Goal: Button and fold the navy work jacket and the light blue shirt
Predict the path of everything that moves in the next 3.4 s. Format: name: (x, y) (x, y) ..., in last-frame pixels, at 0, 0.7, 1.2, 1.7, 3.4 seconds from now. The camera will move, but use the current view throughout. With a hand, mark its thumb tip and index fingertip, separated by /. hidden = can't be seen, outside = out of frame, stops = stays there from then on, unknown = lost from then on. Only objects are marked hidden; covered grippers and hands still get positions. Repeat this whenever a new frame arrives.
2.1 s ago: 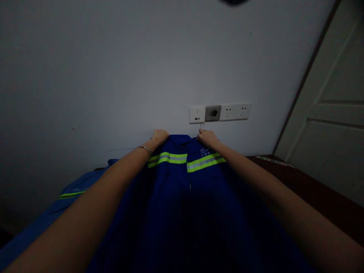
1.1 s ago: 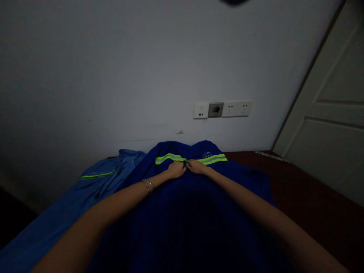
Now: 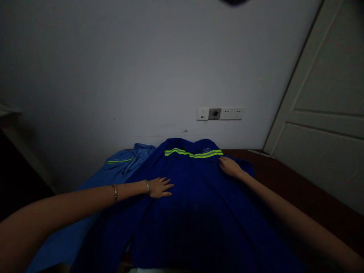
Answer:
navy work jacket: (191, 196) (196, 196) (192, 187) (191, 180) (190, 171)
left hand: (171, 196)/(175, 186) (147, 175)/(150, 170) unknown
right hand: (221, 164)/(219, 160) (249, 171)/(251, 170) (258, 163)/(251, 159) (220, 154)/(217, 152) (202, 144)/(205, 144)

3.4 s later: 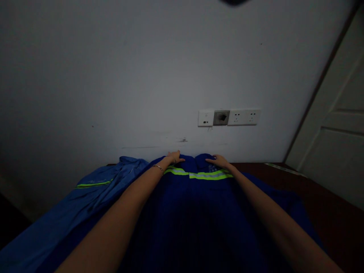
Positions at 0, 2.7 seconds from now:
navy work jacket: (191, 209) (187, 194)
light blue shirt: (77, 209) (56, 217)
left hand: (186, 162)/(180, 158) (103, 166)/(100, 168)
right hand: (206, 160)/(211, 159) (119, 165)/(122, 169)

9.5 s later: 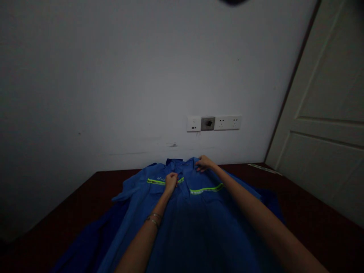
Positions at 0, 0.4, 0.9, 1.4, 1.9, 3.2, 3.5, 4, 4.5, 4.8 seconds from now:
left hand: (177, 175)/(179, 176) (179, 180)/(182, 179) (180, 180)/(182, 178) (182, 179)/(182, 178) (181, 176)/(182, 174) (184, 180)/(186, 180) (184, 181)/(186, 181) (183, 180)/(184, 179) (185, 181)/(188, 180) (186, 181)/(188, 181)
right hand: (193, 165)/(195, 165) (191, 160)/(190, 164) (188, 181)/(186, 178) (189, 183)/(187, 181) (193, 176)/(192, 177) (196, 175)/(196, 175) (189, 180)/(193, 179) (195, 182)/(193, 181) (191, 175)/(189, 175) (191, 176)/(190, 175)

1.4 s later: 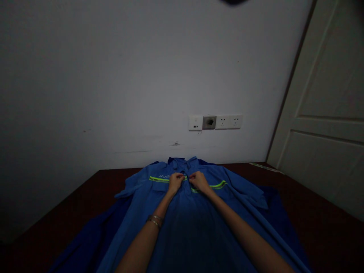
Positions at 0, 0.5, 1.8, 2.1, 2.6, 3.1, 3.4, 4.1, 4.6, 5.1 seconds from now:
right hand: (191, 180)/(188, 179) (195, 173)/(194, 174) (197, 172)/(198, 172) (191, 177)/(195, 176) (197, 179)/(195, 178) (192, 173)/(191, 172) (193, 173)/(191, 172) (192, 174)/(190, 174) (192, 175)/(190, 174) (196, 177)/(190, 177)

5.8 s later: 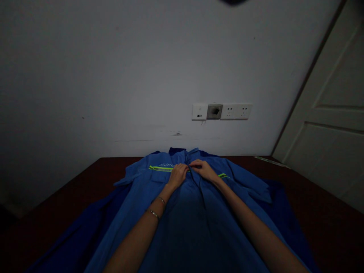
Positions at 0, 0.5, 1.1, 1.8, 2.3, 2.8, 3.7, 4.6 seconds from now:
left hand: (188, 169)/(188, 170) (188, 169)/(189, 170) (188, 169)/(189, 172) (185, 168)/(185, 166) (190, 169)/(188, 174) (185, 171)/(184, 174) (184, 174)/(185, 177) (179, 157)/(178, 162)
right hand: (193, 168)/(188, 167) (192, 168)/(188, 166) (193, 168)/(189, 164) (193, 169)/(189, 165) (193, 169)/(188, 165) (192, 169)/(189, 167) (192, 170)/(195, 164) (196, 159)/(195, 159)

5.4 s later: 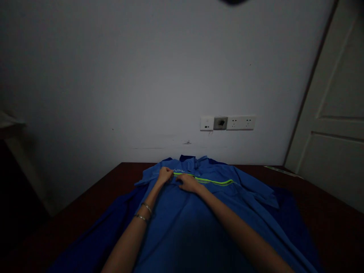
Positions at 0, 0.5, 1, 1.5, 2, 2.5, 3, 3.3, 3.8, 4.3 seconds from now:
light blue shirt: (193, 215) (191, 211) (194, 207) (193, 207) (192, 211) stops
left hand: (172, 172)/(173, 175) (174, 172)/(173, 177) (174, 170)/(175, 163) (178, 171)/(179, 171) stops
right hand: (180, 185)/(176, 181) (180, 176)/(176, 176) (179, 171)/(177, 171) (182, 167)/(179, 166) (179, 185)/(176, 180) (179, 186)/(177, 183) (179, 184)/(174, 181) (179, 183)/(177, 180) (176, 179)/(174, 178) (179, 175)/(180, 175)

